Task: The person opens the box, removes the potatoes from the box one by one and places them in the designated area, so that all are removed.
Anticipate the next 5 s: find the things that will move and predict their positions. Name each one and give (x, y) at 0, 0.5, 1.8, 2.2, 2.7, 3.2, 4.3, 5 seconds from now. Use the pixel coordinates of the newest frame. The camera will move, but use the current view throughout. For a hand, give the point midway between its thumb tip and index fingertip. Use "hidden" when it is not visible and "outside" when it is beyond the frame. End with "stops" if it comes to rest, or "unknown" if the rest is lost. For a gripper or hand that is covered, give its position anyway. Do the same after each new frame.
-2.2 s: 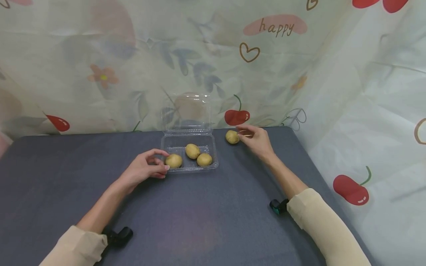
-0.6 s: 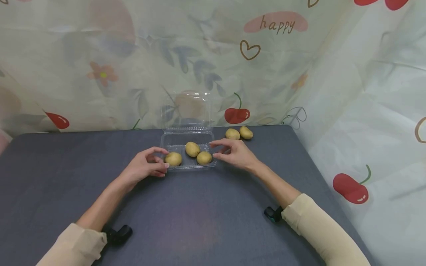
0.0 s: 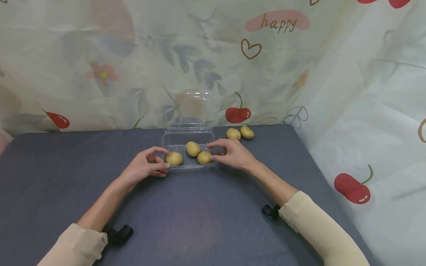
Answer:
small round yellow potato: (205, 157) (205, 157) (204, 156) (206, 150) (215, 145) (227, 144) (241, 143) (241, 147)
right hand: (209, 152) (205, 154) (200, 155) (203, 149) (213, 144) (224, 142) (238, 142) (237, 145)

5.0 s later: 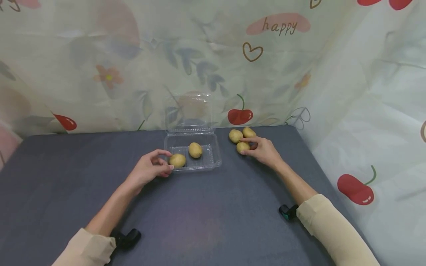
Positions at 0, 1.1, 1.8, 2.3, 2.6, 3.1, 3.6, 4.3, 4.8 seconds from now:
right hand: (239, 146) (243, 139) (234, 138) (224, 140) (219, 141) (210, 143) (204, 143) (197, 146) (195, 149)

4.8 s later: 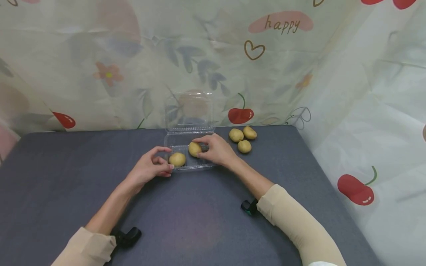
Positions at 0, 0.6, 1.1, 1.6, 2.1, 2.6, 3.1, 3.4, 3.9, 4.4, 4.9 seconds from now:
oval yellow potato: (194, 149) (194, 149) (194, 149) (195, 148) (196, 149) (201, 144) (210, 139) (214, 139) (226, 138) (238, 135) (250, 135)
right hand: (195, 148) (193, 148) (194, 149) (194, 148) (196, 148) (201, 144) (209, 141) (214, 140) (224, 138) (236, 135) (247, 134)

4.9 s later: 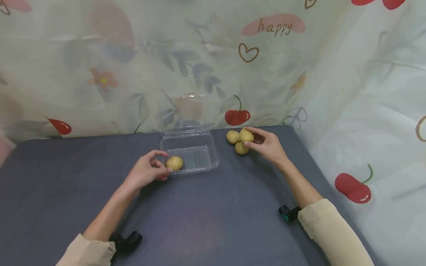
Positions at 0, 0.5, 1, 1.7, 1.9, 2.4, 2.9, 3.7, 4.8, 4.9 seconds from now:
oval yellow potato: (246, 137) (253, 142) (254, 145) stops
right hand: (243, 136) (250, 140) (251, 143) (251, 144) (252, 143) (254, 137) (244, 136) (221, 139) (192, 149) (189, 149)

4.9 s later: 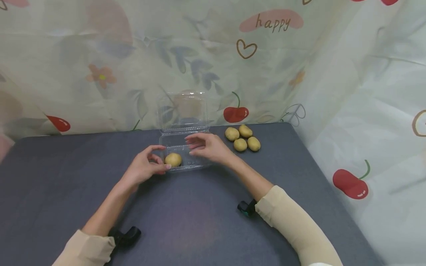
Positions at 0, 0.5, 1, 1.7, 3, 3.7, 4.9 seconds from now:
plump yellow potato: (173, 160) (173, 160) (173, 160) (175, 158) (193, 145) (204, 145) (237, 148)
right hand: (188, 146) (180, 151) (176, 156) (175, 157) (192, 145) (202, 144) (235, 147)

